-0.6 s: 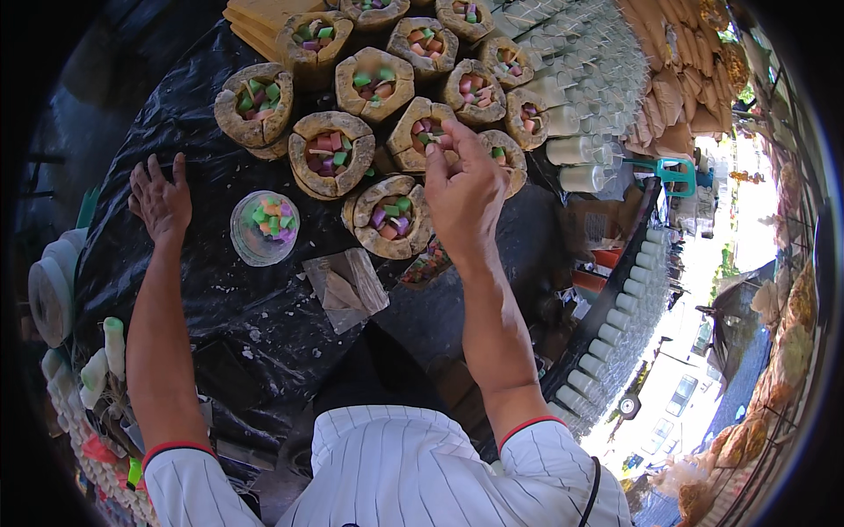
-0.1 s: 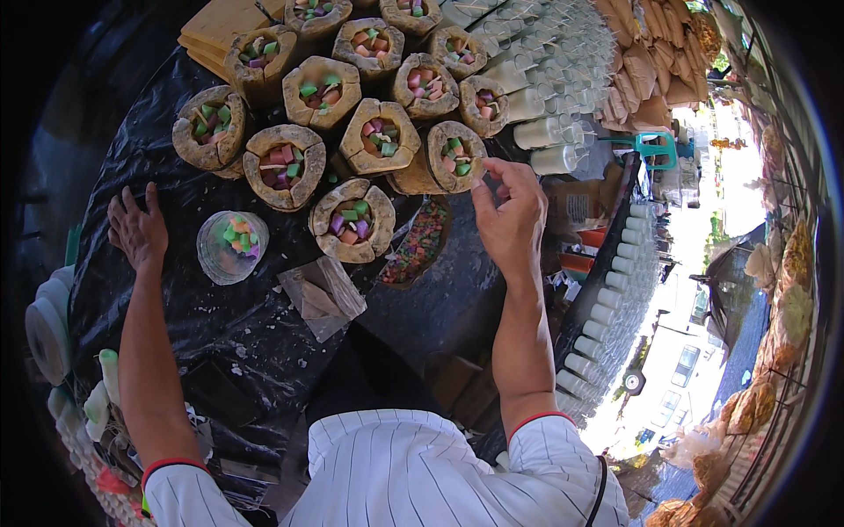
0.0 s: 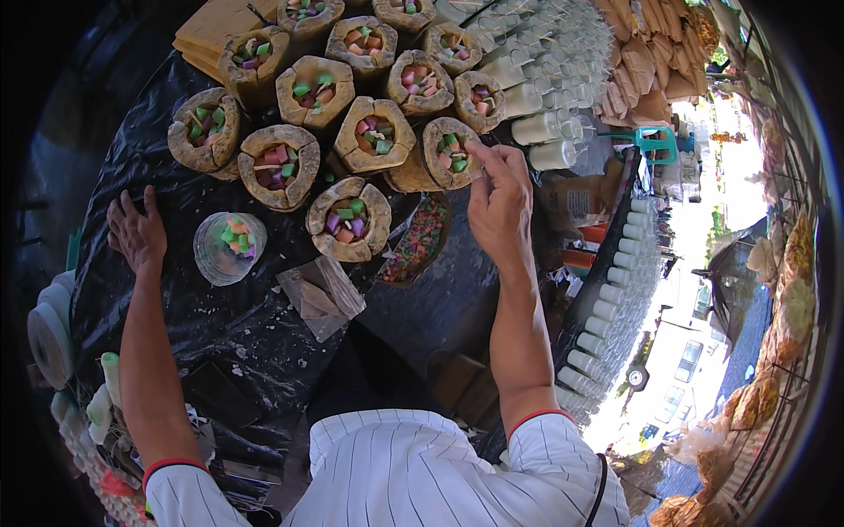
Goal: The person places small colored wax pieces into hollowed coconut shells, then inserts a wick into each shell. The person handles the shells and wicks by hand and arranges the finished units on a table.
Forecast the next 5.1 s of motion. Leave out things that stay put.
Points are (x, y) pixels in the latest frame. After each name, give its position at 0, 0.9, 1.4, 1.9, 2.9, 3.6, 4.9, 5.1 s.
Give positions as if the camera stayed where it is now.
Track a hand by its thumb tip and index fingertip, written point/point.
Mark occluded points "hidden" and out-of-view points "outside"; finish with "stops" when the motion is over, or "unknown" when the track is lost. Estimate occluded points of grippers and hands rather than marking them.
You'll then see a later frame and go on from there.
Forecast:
clear plastic bag with brown sheets: (320, 295) (320, 295) (320, 295) (320, 295) (320, 295) (317, 292) (482, 160) (486, 161)
right hand: (480, 175)/(472, 149) (486, 155)/(487, 140) (479, 151)/(476, 142) (477, 144)/(474, 141) (474, 106)/(474, 109) (323, 295)/(344, 255) (488, 149)/(487, 151) (487, 148)/(484, 146)

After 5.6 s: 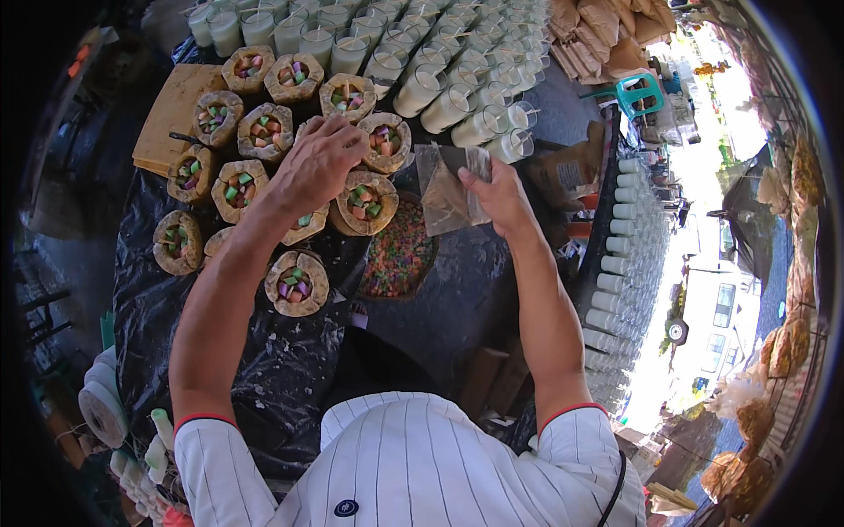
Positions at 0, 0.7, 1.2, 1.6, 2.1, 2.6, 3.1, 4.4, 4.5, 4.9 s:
clear plastic bag with brown sheets: (451, 188) (450, 159) (426, 181) (418, 185) (427, 257) (419, 300) (437, 346) (457, 357) (470, 364) (459, 350)
left hand: (345, 165)/(356, 154) (392, 162)/(389, 127) (342, 157)/(351, 130) (366, 173)/(372, 155) (368, 237)/(365, 226) (317, 219)/(321, 187) (342, 378)/(329, 363) (268, 402)/(227, 405) stops
right hand: (451, 166)/(456, 161) (415, 148)/(448, 126) (398, 161)/(425, 146) (392, 154)/(425, 157) (415, 237)/(430, 216) (426, 294)/(437, 281) (447, 338)/(450, 331) (464, 369)/(471, 361) stops

